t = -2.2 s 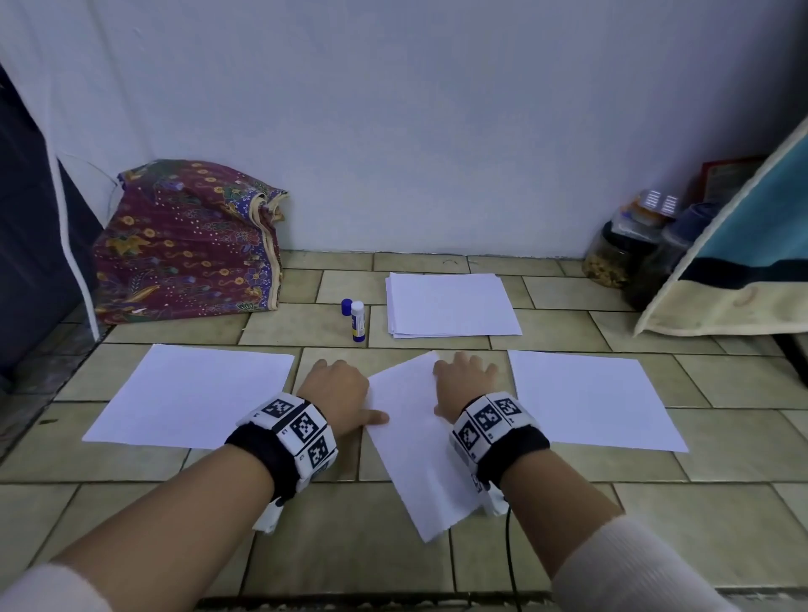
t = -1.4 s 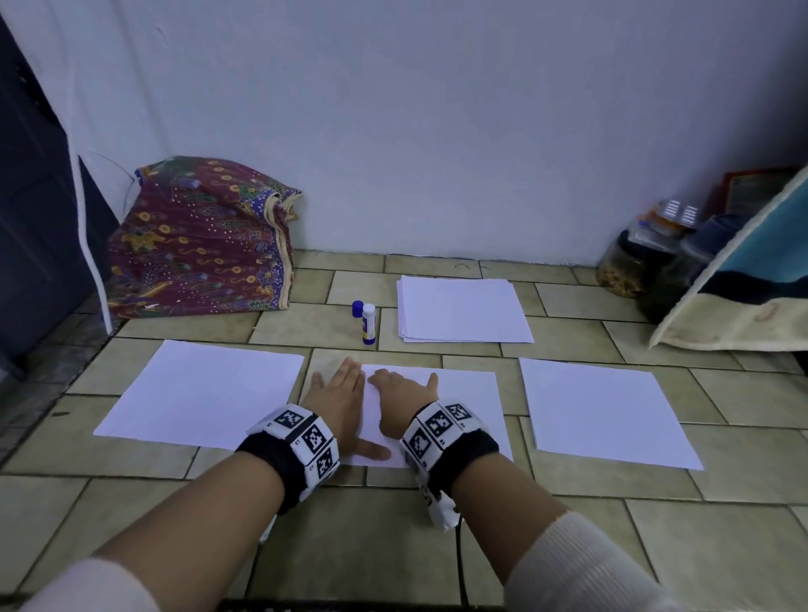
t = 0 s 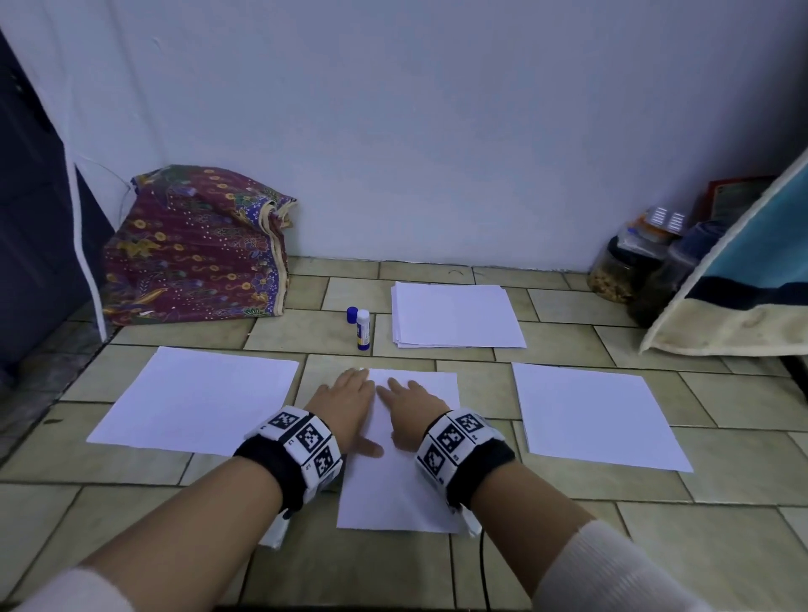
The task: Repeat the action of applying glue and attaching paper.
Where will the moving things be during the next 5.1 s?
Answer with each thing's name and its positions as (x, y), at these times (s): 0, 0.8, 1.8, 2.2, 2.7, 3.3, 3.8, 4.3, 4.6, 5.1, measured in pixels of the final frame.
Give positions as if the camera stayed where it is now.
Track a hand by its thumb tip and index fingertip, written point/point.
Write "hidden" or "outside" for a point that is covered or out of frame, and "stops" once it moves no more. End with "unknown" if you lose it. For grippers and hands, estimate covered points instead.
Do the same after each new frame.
white paper sheet: (401, 444) (409, 443) (408, 425) (418, 418) (424, 420) (423, 419) (424, 419) (426, 417) (428, 415) (461, 382)
left hand: (382, 447)/(371, 377) (381, 450)/(364, 370) (379, 444)/(367, 366) (387, 446)/(365, 367) (372, 460)/(365, 370) (359, 473)/(360, 370) stops
right hand: (397, 433)/(382, 385) (425, 448)/(431, 375) (399, 452)/(393, 380) (409, 448)/(387, 378) (480, 450)/(465, 378) (483, 465)/(478, 372) (480, 462)/(482, 360) (470, 420)/(465, 390) (474, 426)/(470, 395) (514, 400)/(508, 363)

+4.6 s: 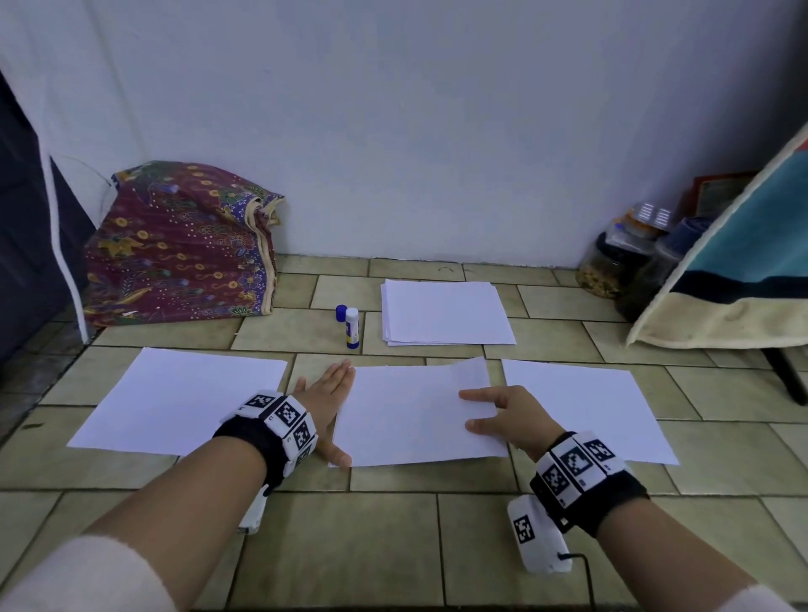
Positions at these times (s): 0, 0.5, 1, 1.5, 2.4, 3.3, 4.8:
white paper sheet: (418, 413) (450, 380) (459, 301) (442, 311) stops
white paper sheet: (183, 400) (183, 400) (183, 400) (183, 400) (183, 400) (183, 400) (365, 412)
left hand: (357, 475)/(348, 367) (355, 469)/(350, 367) (367, 461)/(350, 369) (371, 421)/(351, 364) (371, 428)/(353, 366) (347, 411)/(344, 358) (436, 440)/(399, 417)
right hand: (464, 423)/(459, 392) (504, 396)/(497, 360) (502, 306)/(497, 281) (485, 317)/(477, 295) (468, 385)/(506, 332) (478, 479)/(515, 375) (479, 466)/(513, 372)

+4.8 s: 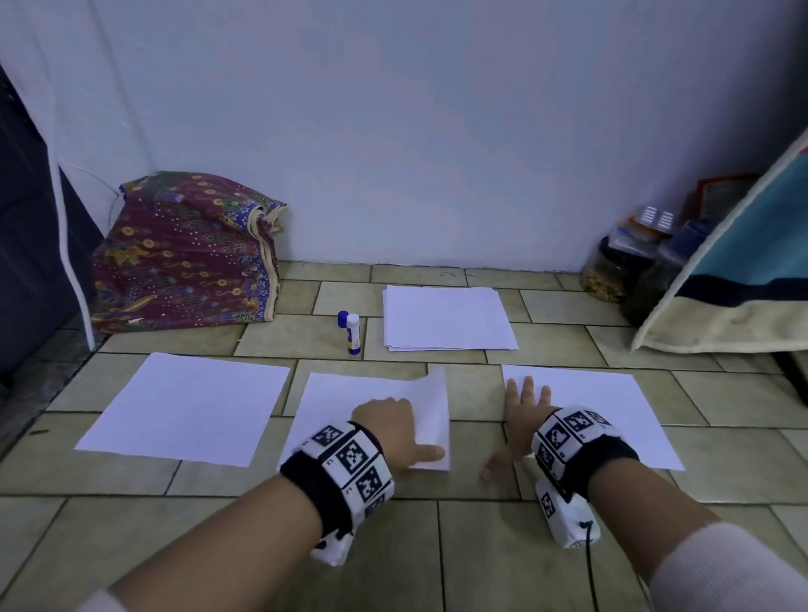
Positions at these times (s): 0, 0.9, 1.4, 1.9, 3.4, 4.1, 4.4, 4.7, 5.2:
white paper sheet: (366, 418) (377, 422) (378, 418) (393, 432) (396, 431) (396, 431) (389, 438) (393, 443) (404, 442)
glue stick: (353, 334) (353, 334) (380, 327) (450, 345) (473, 407) (483, 373) (468, 364) (441, 352) (399, 346)
left hand: (437, 446)/(400, 423) (381, 473)/(411, 405) (382, 467)/(410, 400) (414, 446)/(415, 390) (407, 444)/(425, 387) (406, 443)/(431, 399) (404, 446)/(397, 390) (413, 435)/(393, 379) (408, 434)/(388, 371)
right hand: (482, 473)/(515, 377) (369, 345)/(379, 326) (377, 317)/(383, 319) (442, 352)/(445, 337) (474, 412)/(466, 404) (472, 380)/(474, 369) (458, 367)/(462, 356) (435, 353)/(437, 346) (399, 350)/(397, 341)

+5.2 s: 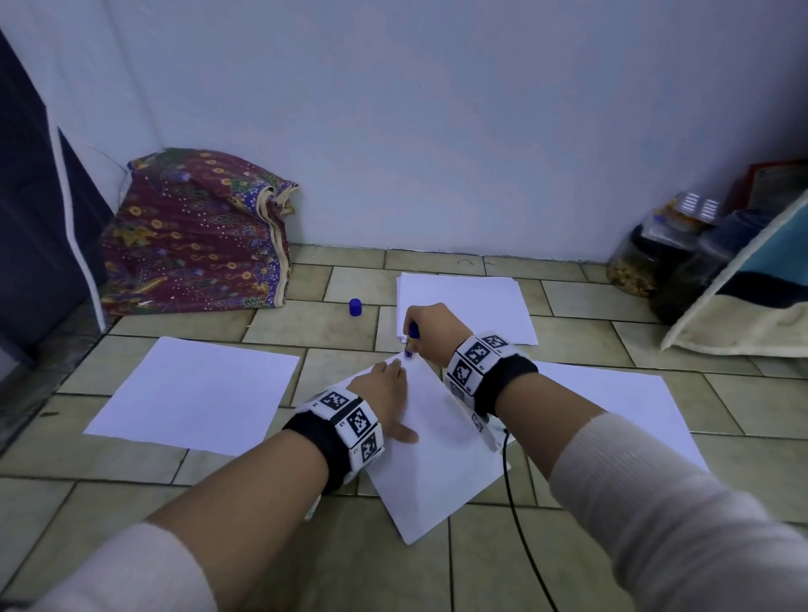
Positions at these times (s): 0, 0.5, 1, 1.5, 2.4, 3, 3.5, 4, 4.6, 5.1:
white paper sheet: (414, 440) (412, 437) (408, 436) (405, 429) (399, 430) (391, 430) (391, 433) (417, 449) stops
glue stick: (412, 339) (444, 378) (495, 436) (503, 388) (423, 341) (462, 384) (490, 394) (459, 361) (407, 348) (452, 394)
left hand: (419, 431)/(400, 364) (420, 433)/(401, 361) (415, 433)/(401, 361) (413, 424)/(409, 368) (411, 413)/(409, 371) (409, 414)/(409, 372) (404, 414)/(433, 384) (412, 432)/(411, 384) (409, 429)/(390, 375) (410, 430)/(391, 363)
right hand: (412, 343)/(410, 333) (442, 380)/(437, 369) (494, 439)/(488, 431) (496, 388)/(498, 378) (426, 341)/(421, 333) (464, 379)/(460, 377) (484, 396)/(483, 383) (453, 358)/(459, 349) (404, 356)/(405, 341) (451, 394)/(448, 386)

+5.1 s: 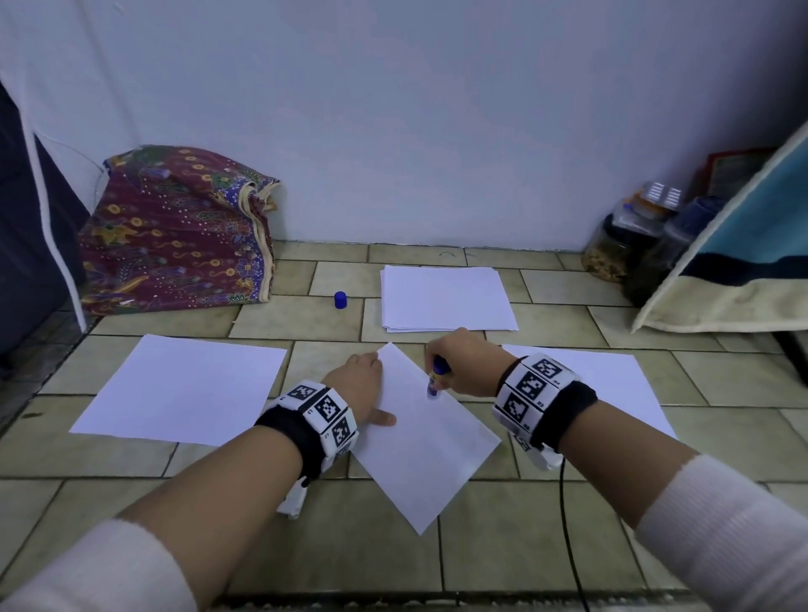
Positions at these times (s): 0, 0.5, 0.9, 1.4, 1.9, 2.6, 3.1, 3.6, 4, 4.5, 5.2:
white paper sheet: (407, 429) (405, 429) (405, 413) (418, 404) stops
white paper sheet: (586, 392) (586, 392) (586, 392) (586, 392) (586, 392) (586, 392) (596, 395) (628, 376) (468, 379) (427, 385) (431, 390)
glue stick: (437, 377) (493, 422) (501, 346) (382, 322) (351, 318) stops
left hand: (398, 415)/(377, 353) (392, 407)/(379, 352) (375, 412)/(361, 366) (370, 410)/(355, 355) (372, 429)/(358, 357) (369, 421)/(355, 358) (366, 420)/(356, 360) (373, 422)/(355, 359) (370, 424)/(356, 358) (371, 436)/(354, 362) (365, 435)/(354, 362)
right hand: (436, 378)/(433, 371) (488, 427)/(484, 417) (503, 336)/(503, 339) (372, 329)/(383, 318) (353, 327)/(359, 320) (514, 417)/(547, 336) (537, 421)/(555, 355) (598, 368)/(591, 341) (455, 365)/(439, 339) (411, 376)/(404, 371) (412, 386)/(408, 380)

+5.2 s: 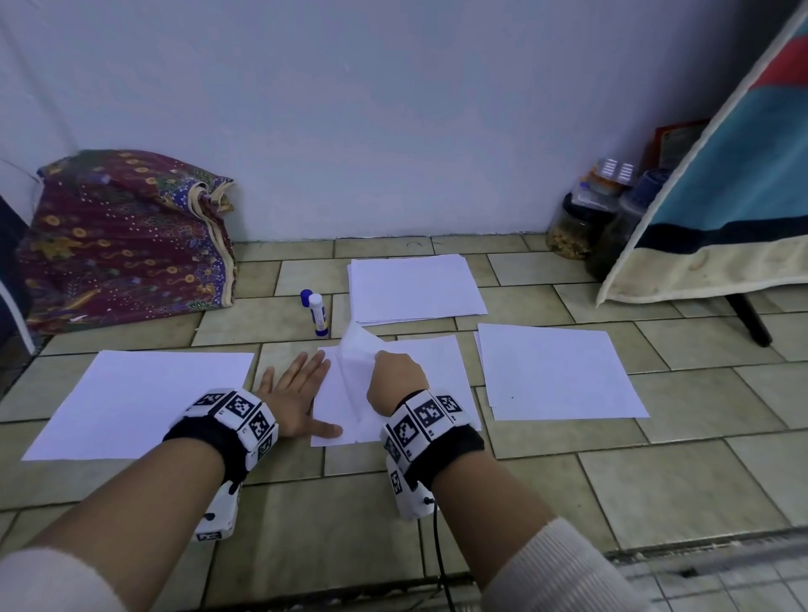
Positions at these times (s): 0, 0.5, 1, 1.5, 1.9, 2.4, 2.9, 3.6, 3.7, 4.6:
white paper sheet: (400, 380) (401, 382) (391, 383) (391, 388) (392, 389) (393, 388) (392, 389) (384, 422) (387, 431) (383, 425)
left hand: (340, 431)/(325, 359) (344, 434)/(324, 360) (335, 431)/(323, 359) (325, 429)/(319, 355) (340, 421)/(328, 352) (333, 435)/(326, 356) (336, 435)/(326, 357) (362, 412)/(356, 382) (357, 409)/(345, 395) (343, 439)/(327, 353)
right hand: (384, 378)/(380, 372) (386, 379)/(377, 376) (355, 393)/(376, 381) (360, 401)/(373, 387) (364, 402)/(368, 382) (346, 386)/(337, 348) (410, 382)/(425, 338) (426, 376)/(421, 361) (409, 382)/(409, 366) (393, 373)/(374, 352)

